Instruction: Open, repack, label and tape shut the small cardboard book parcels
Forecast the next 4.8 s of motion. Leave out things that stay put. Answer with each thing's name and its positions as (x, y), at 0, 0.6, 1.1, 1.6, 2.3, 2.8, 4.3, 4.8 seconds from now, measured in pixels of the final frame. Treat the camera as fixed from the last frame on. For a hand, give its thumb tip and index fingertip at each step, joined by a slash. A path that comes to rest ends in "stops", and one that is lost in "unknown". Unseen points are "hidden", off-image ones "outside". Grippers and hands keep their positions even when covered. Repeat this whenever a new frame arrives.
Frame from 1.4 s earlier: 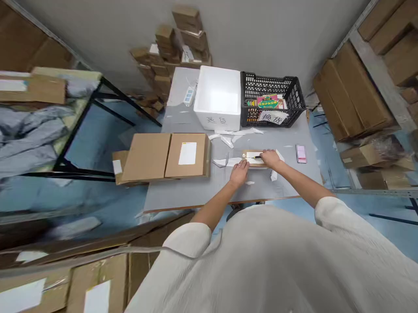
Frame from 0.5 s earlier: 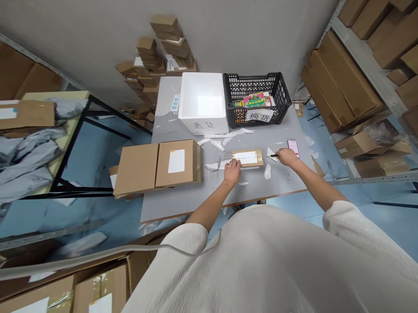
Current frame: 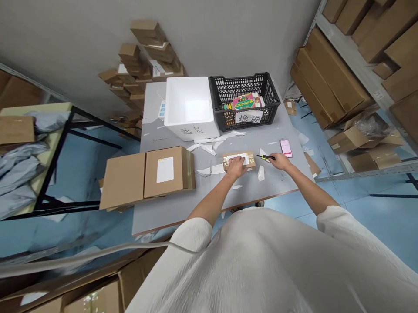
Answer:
black and yellow utility knife: (268, 157) (265, 157) (260, 158) (265, 161) (266, 169) (264, 167) (268, 174) (268, 165)
right hand: (270, 159)/(268, 160) (266, 159)/(264, 159) (264, 157)/(260, 159) (264, 165)/(266, 166) (262, 169)/(266, 171) (259, 167)/(263, 168) (263, 173)/(267, 176) (264, 163)/(266, 165)

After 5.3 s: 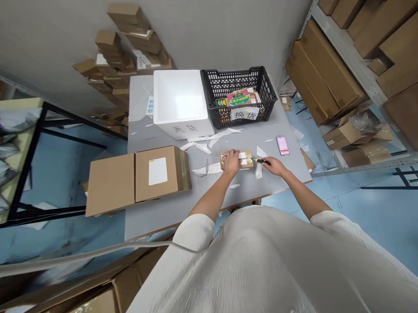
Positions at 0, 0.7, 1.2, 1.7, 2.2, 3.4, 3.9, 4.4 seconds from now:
black and yellow utility knife: (263, 161) (262, 161) (262, 160) (267, 159) (246, 151) (249, 153) (251, 163) (258, 161)
left hand: (239, 160)/(240, 153) (239, 159)/(241, 150) (238, 159)/(239, 151) (238, 160)/(239, 152) (232, 169)/(231, 162) (243, 171)/(239, 159) (231, 173)/(238, 163) (238, 171)/(242, 165)
right hand: (262, 163)/(260, 160) (260, 165)/(258, 160) (261, 163)/(260, 157) (267, 161)/(265, 157) (246, 155)/(244, 151) (248, 156)/(250, 155) (246, 162)/(250, 162) (255, 158)/(257, 161)

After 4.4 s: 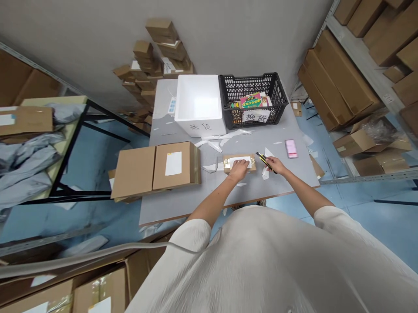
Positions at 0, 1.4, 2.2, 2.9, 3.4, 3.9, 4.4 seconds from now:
black and yellow utility knife: (266, 162) (266, 165) (268, 166) (265, 165) (264, 164) (267, 158) (257, 160)
left hand: (246, 170)/(250, 164) (245, 171)/(248, 165) (246, 172)/(249, 164) (243, 165)/(246, 154) (243, 163)/(247, 154) (243, 163)/(244, 156) (230, 174)/(225, 161)
right hand: (263, 158)/(265, 162) (265, 168)/(266, 169) (265, 168)/(269, 169) (266, 168)/(263, 163) (266, 167)/(264, 162) (267, 162)/(267, 157) (255, 164)/(257, 161)

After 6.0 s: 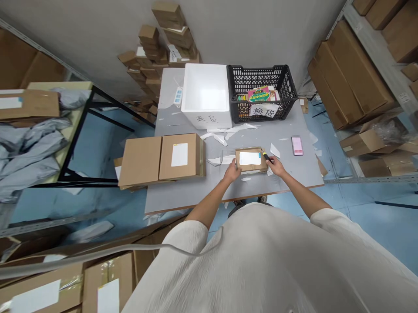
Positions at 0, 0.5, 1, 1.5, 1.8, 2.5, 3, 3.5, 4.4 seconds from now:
black and yellow utility knife: (266, 156) (285, 163) (283, 163) stops
left hand: (242, 168)/(236, 158) (238, 170)/(236, 159) (238, 170)/(234, 160) (243, 171)/(233, 160) (241, 171)/(238, 164) (236, 159)/(231, 156) (239, 171)/(234, 154) (237, 170)/(245, 158) (237, 169)/(238, 146)
right hand: (266, 160)/(267, 159) (281, 166)/(284, 165) (280, 168)/(283, 166) (267, 163)/(267, 160) (262, 168)/(261, 160) (261, 156)/(262, 157) (261, 151)/(262, 143) (255, 155)/(259, 145) (269, 152)/(268, 145)

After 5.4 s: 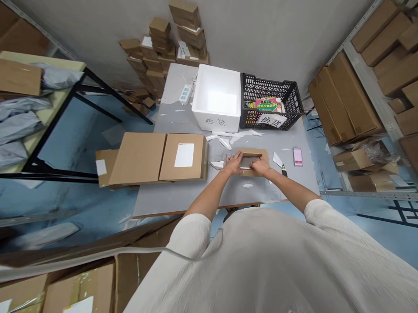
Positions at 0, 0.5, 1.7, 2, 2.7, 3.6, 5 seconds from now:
small cardboard parcel: (252, 162) (251, 161) (251, 162) (250, 162) (250, 163) (251, 163) (230, 140)
small pink book: (248, 162) (247, 162) (290, 141) (281, 158) (272, 167) (277, 167) (277, 167)
translucent white sleeve: (248, 162) (247, 162) (290, 140) (282, 157) (272, 167) (277, 167) (277, 167)
right hand: (253, 169)/(252, 170) (255, 169)/(253, 171) (307, 140)/(305, 138) (288, 157)/(286, 157) (279, 165)/(279, 161) (264, 162)/(262, 161) (243, 139)/(240, 140)

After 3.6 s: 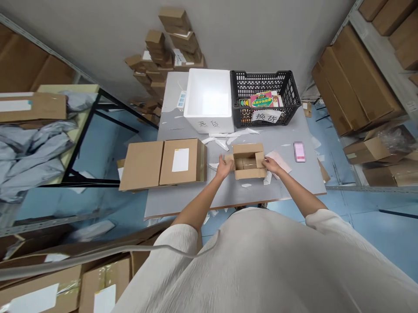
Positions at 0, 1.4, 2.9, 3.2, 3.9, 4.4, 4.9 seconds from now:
small cardboard parcel: (248, 162) (224, 141) stops
small pink book: (280, 163) (280, 163) (273, 165) (273, 165) (253, 172) stops
translucent white sleeve: (280, 163) (280, 163) (273, 165) (273, 165) (253, 171) stops
left hand: (233, 159)/(225, 152) (215, 143)/(214, 138) (263, 174)/(263, 171) (263, 175)/(263, 173) (250, 172)/(249, 170) (250, 181)/(249, 174) (250, 182)/(246, 177)
right hand: (262, 161)/(261, 159) (237, 138)/(236, 139) (281, 167)/(281, 161) (282, 167)/(281, 163) (260, 177)/(257, 173) (263, 176)/(262, 171) (261, 175)/(260, 175)

